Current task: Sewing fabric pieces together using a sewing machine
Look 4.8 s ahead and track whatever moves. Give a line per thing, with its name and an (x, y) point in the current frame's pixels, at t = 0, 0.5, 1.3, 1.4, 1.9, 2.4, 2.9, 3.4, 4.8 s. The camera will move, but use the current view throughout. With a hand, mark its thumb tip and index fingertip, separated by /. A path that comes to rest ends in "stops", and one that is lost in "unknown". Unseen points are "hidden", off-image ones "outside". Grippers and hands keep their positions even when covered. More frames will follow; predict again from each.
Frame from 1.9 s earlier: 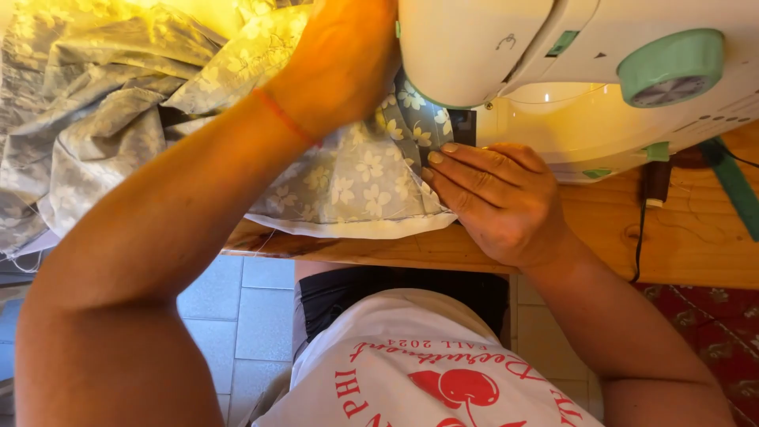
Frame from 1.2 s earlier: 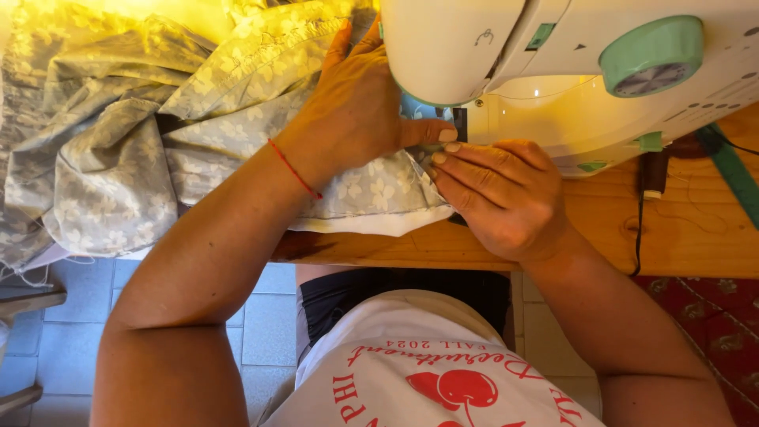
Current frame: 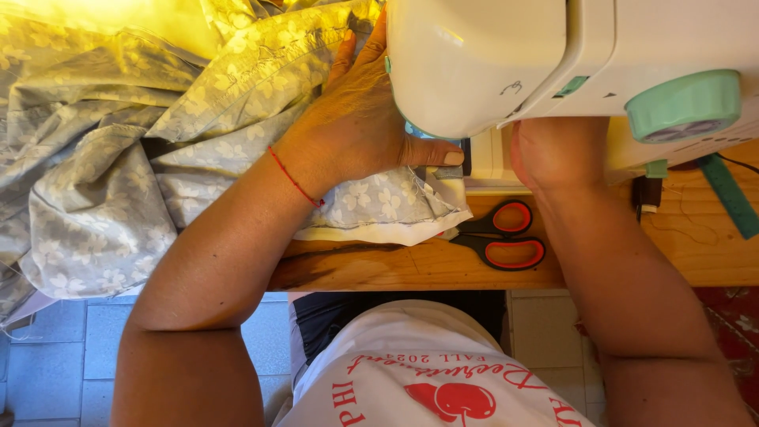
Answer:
gray floral fabric with white lining: (219, 148) (219, 147) (225, 155) (223, 165) (207, 181) (186, 200) (173, 188) (195, 193) (176, 203)
scissors with red and black handles: (479, 236) (479, 236) (479, 236) (479, 236) (479, 236) (479, 236) (479, 236) (466, 237) (491, 227)
left hand: (461, 162)/(452, 34) (458, 163)/(447, 34) (434, 133)/(420, 84) (397, 121)/(378, 135) (393, 194)/(400, 195) (204, 197)/(222, 208) (267, 226)/(273, 171) (352, 189)/(358, 187) (379, 211)/(362, 228)
right hand: (510, 60)/(489, 68) (502, 69)/(484, 78) (506, 101)/(495, 108) (499, 143)/(484, 137) (487, 200)/(448, 178) (444, 179)/(413, 146) (409, 165)/(387, 158) (418, 256)/(405, 232) (424, 208)/(423, 173)

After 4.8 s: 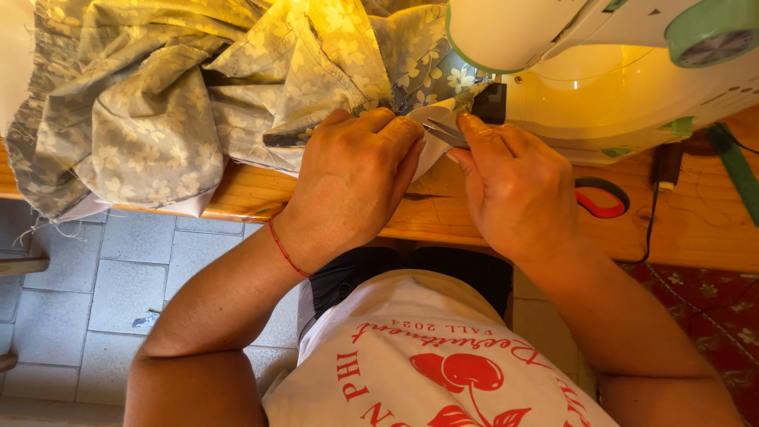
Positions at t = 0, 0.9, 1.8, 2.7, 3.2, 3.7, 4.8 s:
gray floral fabric with white lining: (243, 104) (234, 109) (218, 104) (222, 102) (229, 100) (246, 90) (262, 90)
scissors with red and black handles: (522, 170) (494, 194) (505, 190) stops
left hand: (421, 140)/(402, 156) (303, 141)/(297, 141) (301, 134)/(316, 125) (366, 136)/(377, 128) (369, 119)/(373, 129) (368, 118)/(368, 122) (364, 109)/(367, 120)
right hand: (460, 149)/(464, 114) (444, 202)/(419, 189) (379, 111)/(350, 86) (376, 104)/(371, 117) (400, 110)/(380, 104) (460, 97)/(440, 82) (458, 89)/(446, 77)

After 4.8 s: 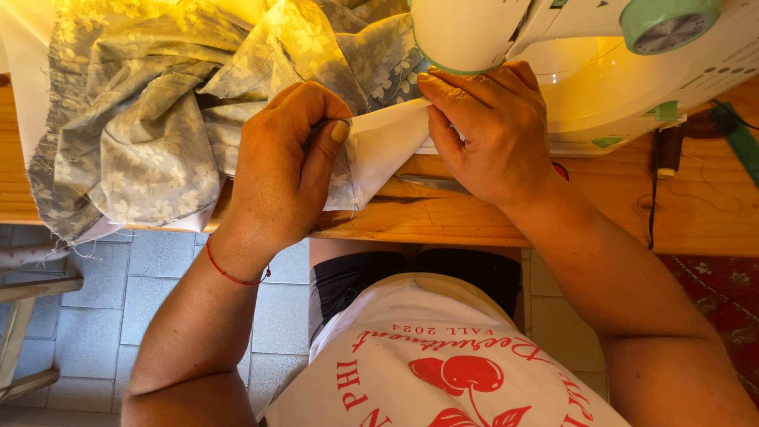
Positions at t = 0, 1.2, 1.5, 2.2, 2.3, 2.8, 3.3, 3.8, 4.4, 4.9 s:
left hand: (340, 122)/(344, 132) (357, 115)/(361, 111) (349, 129)/(364, 117) (350, 114)/(344, 108) (350, 111)/(347, 105) (369, 121)/(356, 118) (348, 107)/(354, 102) (358, 110)/(355, 122) (367, 108)/(364, 118) (364, 126)/(371, 122)
right hand: (435, 95)/(421, 84) (432, 94)/(429, 95) (435, 89)/(434, 95) (432, 89)/(436, 98) (429, 87)/(434, 104) (428, 94)/(420, 90) (445, 86)/(431, 84) (430, 85)/(428, 90) (430, 87)/(428, 92) (437, 85)/(441, 107)

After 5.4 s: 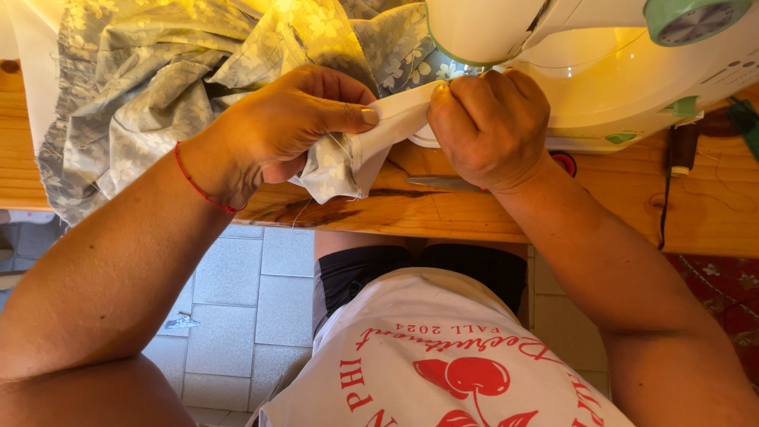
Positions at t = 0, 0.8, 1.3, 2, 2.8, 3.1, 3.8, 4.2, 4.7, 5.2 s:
gray floral fabric with white lining: (245, 98) (250, 101) (251, 101) (258, 100) (266, 102) (265, 100) (269, 92) stops
left hand: (379, 121)/(379, 128) (377, 118)/(398, 110) (378, 123)/(398, 114) (394, 139)/(416, 155) (483, 221)/(462, 207) (455, 123)/(474, 98) (457, 141)/(478, 95) (436, 150)/(475, 92) (434, 158)/(469, 96) (424, 170)/(469, 96)
right hand: (445, 83)/(451, 107) (461, 79)/(450, 88) (452, 77)/(458, 110) (454, 89)/(461, 94) (477, 133)/(466, 123) (480, 123)/(469, 125) (478, 122)/(478, 125) (481, 122)/(472, 120) (484, 123)/(477, 129) (479, 126)/(476, 131)

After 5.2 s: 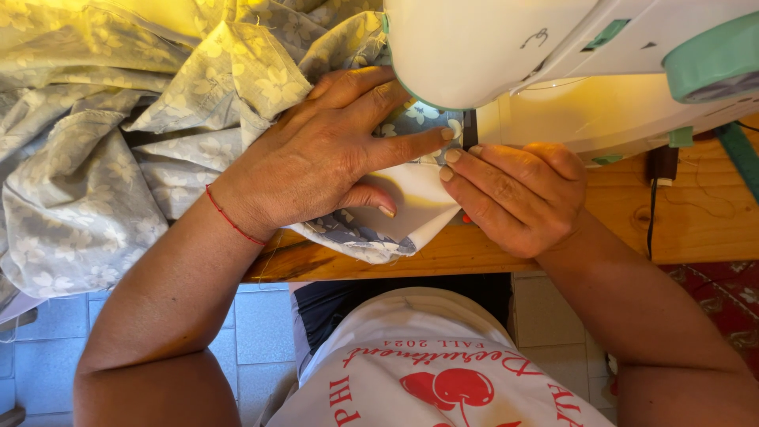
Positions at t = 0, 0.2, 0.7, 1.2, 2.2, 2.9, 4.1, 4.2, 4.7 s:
gray floral fabric with white lining: (202, 152) (200, 154) (199, 148) (198, 149) (203, 148) (195, 152) (201, 181) stops
left hand: (395, 216)/(439, 134) (393, 216)/(439, 133) (385, 214)/(442, 133) (384, 217)/(442, 132) (392, 214)/(445, 119) (392, 236)/(444, 123) (365, 208)/(392, 122) (448, 190)/(451, 159) (436, 154)/(423, 156)
right hand: (454, 176)/(451, 178) (457, 179)/(450, 178) (447, 186)/(438, 176) (452, 190)/(440, 175) (459, 145)/(443, 153) (454, 177)/(445, 166) (455, 134)/(448, 133) (460, 137)/(450, 135) (464, 136)/(465, 148)

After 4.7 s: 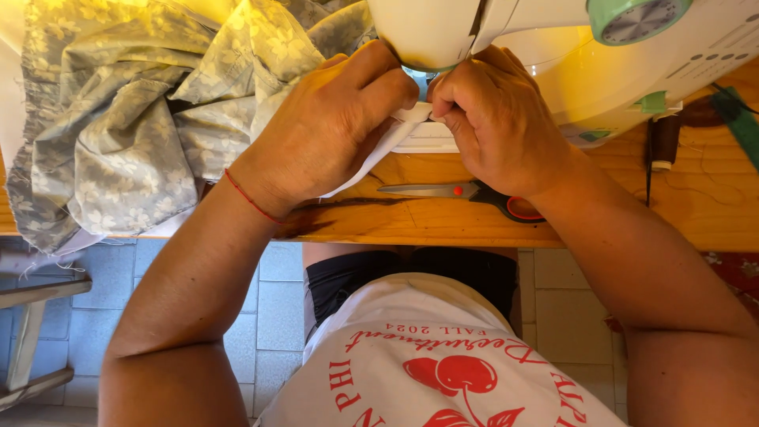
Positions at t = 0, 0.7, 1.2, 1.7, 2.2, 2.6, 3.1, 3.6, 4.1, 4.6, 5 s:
left hand: (412, 105)/(401, 107) (413, 106)/(403, 110) (416, 115)/(401, 131) (422, 133)/(398, 150) (418, 138)/(396, 157) (392, 119)/(376, 126) (370, 118)/(393, 107) (372, 113)/(369, 112) (347, 130)/(374, 116) (378, 109)/(376, 94) (369, 109)/(379, 99)
right hand: (449, 101)/(447, 110) (443, 99)/(445, 109) (438, 111)/(442, 115) (436, 116)/(437, 101) (430, 116)/(431, 97) (420, 109)/(433, 100) (418, 113)/(441, 103) (414, 98)/(416, 90) (408, 90)/(406, 95) (408, 88)/(406, 95) (409, 89)/(406, 103)

